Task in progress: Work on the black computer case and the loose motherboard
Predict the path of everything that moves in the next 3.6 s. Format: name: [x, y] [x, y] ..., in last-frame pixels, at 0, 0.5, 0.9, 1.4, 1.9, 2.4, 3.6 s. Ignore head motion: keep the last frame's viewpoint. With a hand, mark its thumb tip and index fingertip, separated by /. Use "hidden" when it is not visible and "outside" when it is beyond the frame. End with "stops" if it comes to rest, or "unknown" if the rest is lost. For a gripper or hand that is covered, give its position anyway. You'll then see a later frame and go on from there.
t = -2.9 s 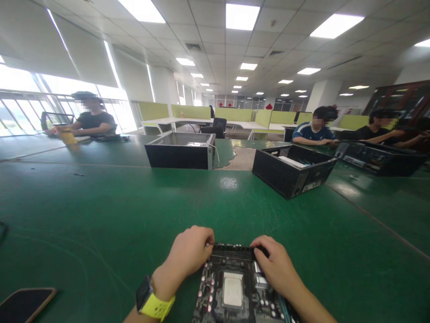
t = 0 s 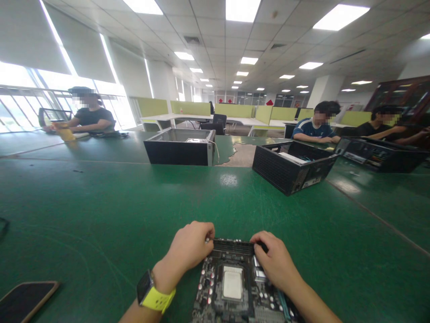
black motherboard: [238, 283] [238, 283] [238, 283] [238, 283] [238, 283] [239, 275] [120, 202]
left hand: [207, 242]/[211, 243] [207, 242]/[212, 243] [206, 244]/[211, 245] [206, 244]/[211, 243] outside/[294, 320] outside/[287, 316] [181, 209]/[190, 200]
right hand: [258, 246]/[252, 248] [258, 245]/[253, 247] [258, 245]/[252, 246] [259, 247]/[252, 246] [262, 234]/[254, 237] [273, 222]/[265, 222] [288, 176]/[293, 168]

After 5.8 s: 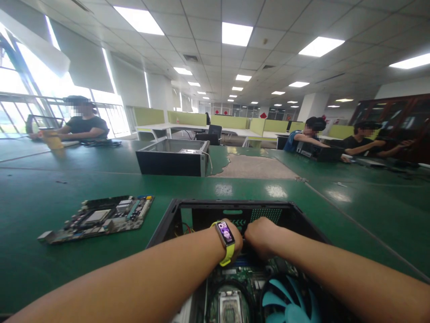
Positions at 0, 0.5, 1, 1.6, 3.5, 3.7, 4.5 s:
black computer case with blue fan: [239, 269] [239, 269] [239, 269] [239, 269] hidden [255, 224] [268, 172]

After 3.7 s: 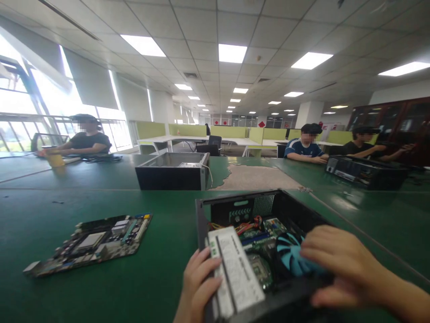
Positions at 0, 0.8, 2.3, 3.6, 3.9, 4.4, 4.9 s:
black motherboard: [98, 241] [98, 241] [238, 315] outside stops
black computer case with blue fan: [262, 251] [271, 187] [271, 183] stops
right hand: [313, 296]/[304, 262] [260, 211]/[254, 201] [247, 293]/[242, 273] [253, 283]/[248, 285] stops

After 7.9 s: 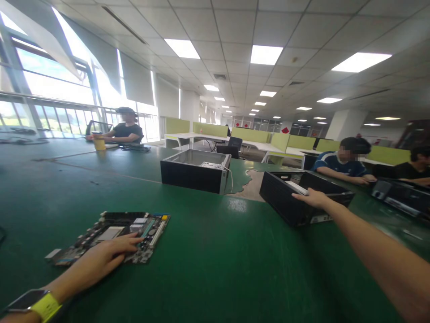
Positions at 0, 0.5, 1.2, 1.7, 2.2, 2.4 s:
black computer case with blue fan: [304, 196] [313, 217] outside outside stops
left hand: [128, 255]/[140, 250] [205, 255]/[211, 250] outside [260, 313]/[264, 297] [251, 312]/[256, 301] [248, 312]/[255, 298]
right hand: [294, 193]/[307, 192] [310, 216]/[315, 216] outside/[313, 314] outside/[279, 310] [299, 322]/[286, 306] [301, 319]/[288, 303]

